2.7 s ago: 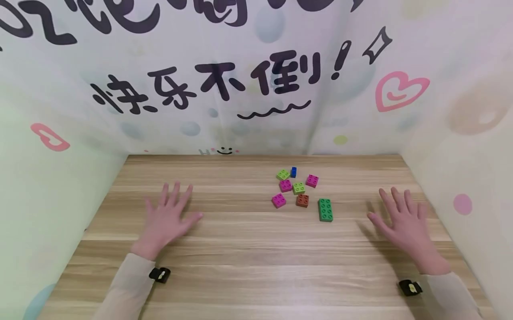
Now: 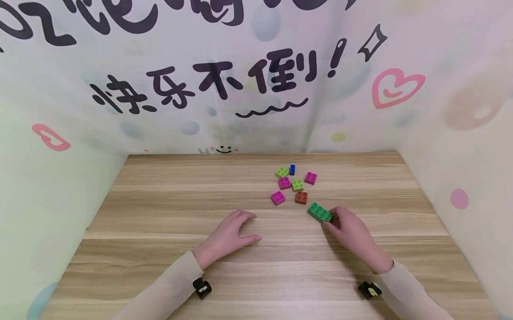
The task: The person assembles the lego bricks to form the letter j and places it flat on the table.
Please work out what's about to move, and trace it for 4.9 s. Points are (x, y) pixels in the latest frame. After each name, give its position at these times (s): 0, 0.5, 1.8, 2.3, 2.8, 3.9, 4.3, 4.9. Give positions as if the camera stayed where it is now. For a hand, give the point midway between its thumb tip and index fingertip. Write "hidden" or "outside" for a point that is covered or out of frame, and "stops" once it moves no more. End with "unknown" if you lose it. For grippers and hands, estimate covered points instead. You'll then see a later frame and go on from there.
long green lego brick: (320, 212) (304, 220) (281, 223) stops
brown square lego brick: (301, 197) (301, 197) (301, 197) (301, 197) (301, 197) (301, 197) (300, 201) (298, 214)
left hand: (257, 226) (262, 228) (274, 224) stops
right hand: (325, 219) (311, 223) (287, 224) (287, 224) (292, 215) (301, 198) (301, 202) (298, 216)

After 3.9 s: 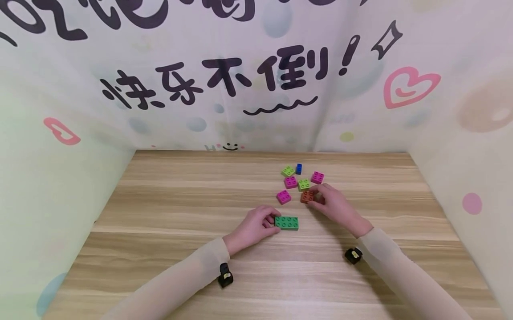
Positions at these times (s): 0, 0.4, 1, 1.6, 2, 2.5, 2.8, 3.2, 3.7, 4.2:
brown square lego brick: (307, 196) (306, 201) (304, 214) (303, 221) stops
left hand: (280, 223) (279, 224) (279, 224) (281, 225) (281, 225) (282, 224) (282, 224) (282, 224) (280, 221) (274, 203)
right hand: (308, 198) (307, 202) (305, 216) (303, 223) (302, 222) (299, 223) stops

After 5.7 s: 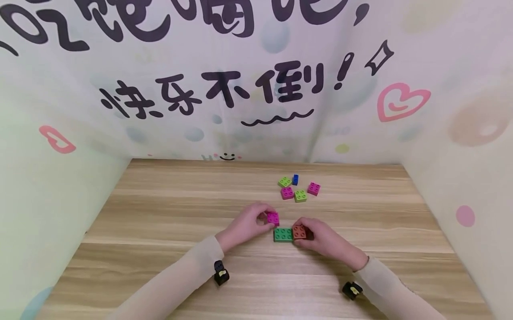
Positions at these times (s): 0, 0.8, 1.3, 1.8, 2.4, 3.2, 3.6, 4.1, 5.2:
magenta square lego brick: (273, 219) (273, 228) stops
left hand: (274, 220) (276, 230) (276, 233) (276, 234) (288, 231) stops
right hand: (292, 237) (292, 236) (292, 236) (296, 233) (296, 234) (294, 234) (305, 217) (319, 188) (314, 198)

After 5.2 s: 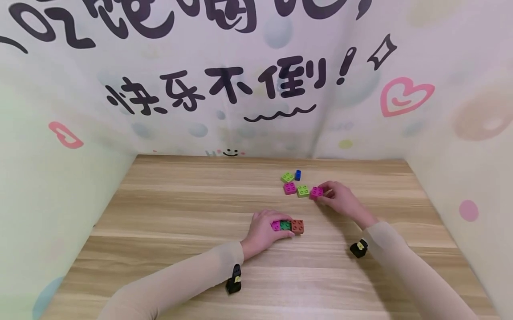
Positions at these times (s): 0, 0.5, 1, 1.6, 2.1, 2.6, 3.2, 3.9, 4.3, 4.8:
magenta square lego brick: (317, 193) (316, 202) (310, 212) (301, 220) (298, 221) stops
right hand: (317, 194) (317, 205) (311, 213) (301, 223) (298, 223) (296, 223) (295, 224) (294, 225) (308, 201) (304, 191)

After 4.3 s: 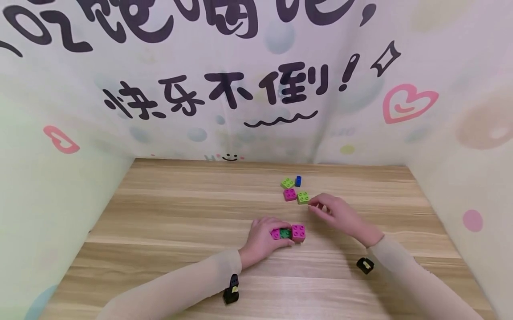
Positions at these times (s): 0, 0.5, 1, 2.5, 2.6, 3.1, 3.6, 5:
lime green square lego brick: (303, 197) (303, 197) (303, 198) (309, 229) (310, 232) (316, 232) (312, 228) (300, 229)
right hand: (308, 208) (305, 197) (302, 198) (307, 230) (308, 233) (315, 233) (311, 230) (299, 229)

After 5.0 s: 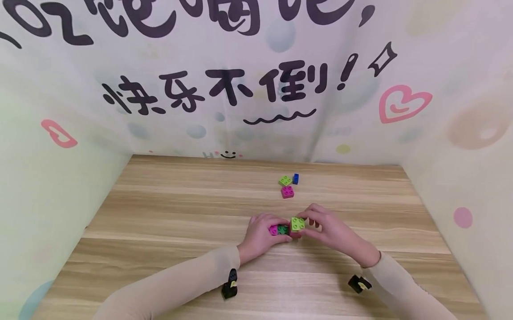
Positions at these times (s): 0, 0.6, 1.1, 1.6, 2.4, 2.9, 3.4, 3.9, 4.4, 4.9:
magenta square lego brick: (287, 192) (287, 192) (287, 192) (287, 192) (287, 194) (297, 202) (307, 211) (313, 215) (313, 215) (305, 218)
right hand: (297, 225) (297, 226) (300, 216) (298, 197) (287, 195) (296, 202) (307, 212) (313, 217) (312, 217) (305, 220)

